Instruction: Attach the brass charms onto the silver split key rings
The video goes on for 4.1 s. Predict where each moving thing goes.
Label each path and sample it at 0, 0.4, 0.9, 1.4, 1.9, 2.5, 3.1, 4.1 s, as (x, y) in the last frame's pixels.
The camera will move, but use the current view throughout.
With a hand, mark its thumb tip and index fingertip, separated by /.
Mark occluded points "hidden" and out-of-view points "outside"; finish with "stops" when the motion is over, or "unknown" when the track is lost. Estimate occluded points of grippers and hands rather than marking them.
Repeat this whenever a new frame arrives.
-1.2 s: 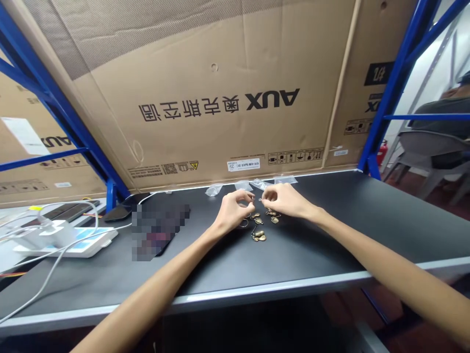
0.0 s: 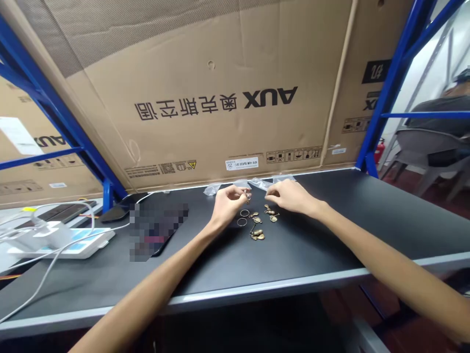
brass charm: (257, 220) (257, 220) (257, 220) (257, 220) (257, 220) (255, 218) (256, 211) (255, 202)
left hand: (251, 195)/(247, 200) (251, 197)/(246, 201) (255, 203)/(255, 205) (254, 202)/(255, 203) (250, 196)/(249, 199) (250, 197)/(249, 199) (250, 197)/(250, 200) (255, 201)/(255, 203)
right hand: (266, 199)/(267, 203) (270, 208)/(275, 211) (263, 197)/(263, 200) (258, 200)/(256, 201) (261, 210)/(258, 211) (257, 219)/(261, 220) (260, 206)/(259, 211) (258, 199)/(257, 200)

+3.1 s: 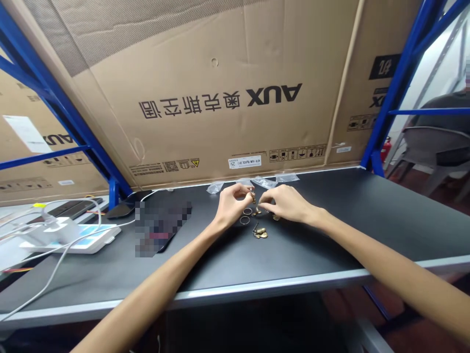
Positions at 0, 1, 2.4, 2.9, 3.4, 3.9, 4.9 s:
silver split key ring: (252, 191) (256, 196) (253, 195) (251, 193) (272, 194) hidden hidden
silver split key ring: (248, 211) (248, 211) (248, 211) (248, 211) (248, 211) (251, 209) (259, 202)
left hand: (253, 195)/(252, 198) (258, 199)/(258, 201) (251, 193)/(253, 198) (250, 190)/(252, 195) (248, 208)/(250, 207) unknown
right hand: (262, 204)/(262, 209) (261, 197)/(260, 198) (261, 197)/(259, 198) (257, 194)/(258, 196) (274, 188)/(276, 195) (258, 202)/(260, 206) (262, 199)/(258, 204)

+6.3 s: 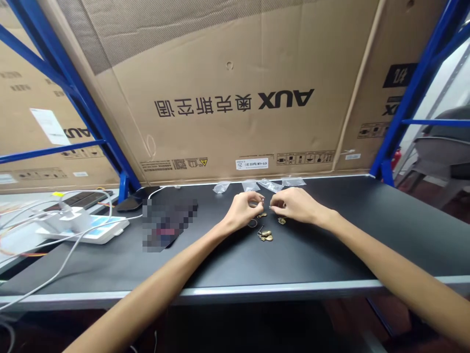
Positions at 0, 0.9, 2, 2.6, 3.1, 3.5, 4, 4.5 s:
brass charm: (282, 221) (282, 221) (282, 221) (282, 221) (282, 221) (281, 218) (270, 207) (265, 206)
brass charm: (263, 215) (262, 214) (263, 205) hidden hidden hidden hidden hidden
left hand: (263, 206)/(263, 208) (259, 192)/(258, 197) (266, 203)/(264, 206) (266, 200)/(264, 204) (260, 194)/(258, 197) (263, 195)/(261, 200) (264, 198)/(263, 202) (266, 203)/(267, 204)
right hand: (275, 207)/(273, 210) (265, 210)/(260, 207) (268, 198)/(267, 201) (266, 202)/(263, 204) (281, 213)/(280, 215) (283, 214)/(284, 219) (275, 206)/(274, 210) (269, 201)/(267, 203)

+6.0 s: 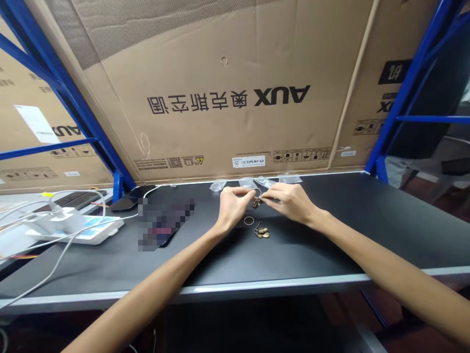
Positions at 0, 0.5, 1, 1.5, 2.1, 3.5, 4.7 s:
silver split key ring: (257, 194) (265, 198) (261, 209) (263, 210) (267, 212) stops
silver split key ring: (248, 221) (248, 221) (248, 221) (250, 218) (258, 199) (262, 203) (253, 192)
left hand: (255, 192)/(257, 197) (259, 196)/(265, 196) (250, 199)/(249, 202) (245, 218)/(245, 222) (257, 205)/(257, 204) (265, 206)/(264, 213) (254, 194)/(254, 198)
right hand: (264, 199)/(261, 201) (269, 187)/(270, 197) (265, 213)/(258, 210) (262, 212)/(257, 209) (263, 200)/(263, 203) stops

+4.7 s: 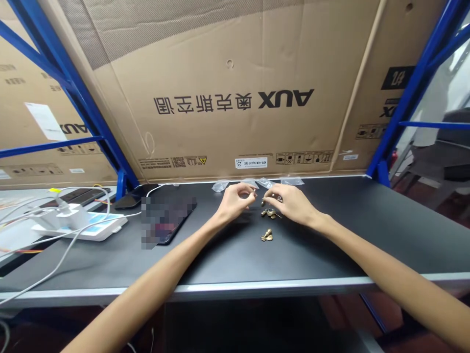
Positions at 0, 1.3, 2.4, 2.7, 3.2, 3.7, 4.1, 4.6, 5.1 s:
silver split key ring: (255, 192) (261, 198) (253, 194) (254, 194) (259, 193) (261, 197) (257, 194) (252, 194) (264, 196)
brass charm: (269, 232) (269, 232) (267, 236) (267, 236) (268, 202) (261, 200) hidden hidden hidden
brass charm: (269, 238) (269, 238) (269, 238) (269, 238) (269, 238) (269, 238) (269, 238) (261, 229) (264, 201)
left hand: (256, 195)/(256, 199) (260, 206)/(262, 207) (255, 191)/(256, 195) (256, 191)/(257, 195) (260, 195)/(261, 200) (263, 199)/(262, 204) (258, 191)/(259, 196) (254, 187)/(255, 192) (266, 200)/(265, 204)
right hand: (266, 199)/(265, 201) (265, 199)/(266, 201) (264, 236)/(265, 238) (266, 236)/(265, 239) (269, 195)/(266, 199) (266, 198)/(263, 199) (265, 206)/(262, 204) (261, 222)/(261, 225) (267, 192)/(273, 199)

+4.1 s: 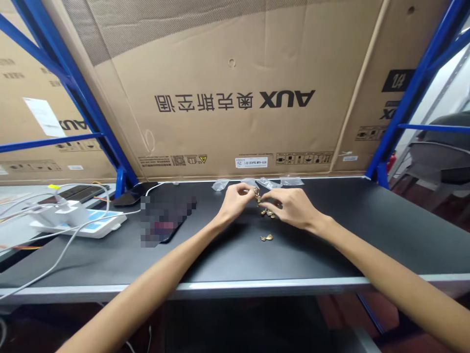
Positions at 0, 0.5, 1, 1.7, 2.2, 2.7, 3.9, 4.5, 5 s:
silver split key ring: (257, 193) (253, 194) (264, 196) (263, 195) (265, 197) (260, 197) hidden (247, 213) (247, 215)
brass charm: (268, 237) (262, 228) (265, 201) hidden hidden hidden hidden hidden hidden
left hand: (258, 190)/(259, 195) (254, 187)/(255, 192) (266, 200)/(265, 204) (264, 197)/(267, 195) (263, 198)/(263, 202) (259, 193)/(260, 198) (252, 197)/(251, 194) (248, 198)/(247, 192) (246, 207)/(239, 219)
right hand: (265, 205)/(262, 203) (260, 221)/(261, 225) (267, 192)/(273, 199) (268, 193)/(268, 198) (268, 195)/(268, 197) (266, 199)/(265, 199) (425, 53)/(381, 70) (283, 190)/(284, 192) (276, 204)/(292, 216)

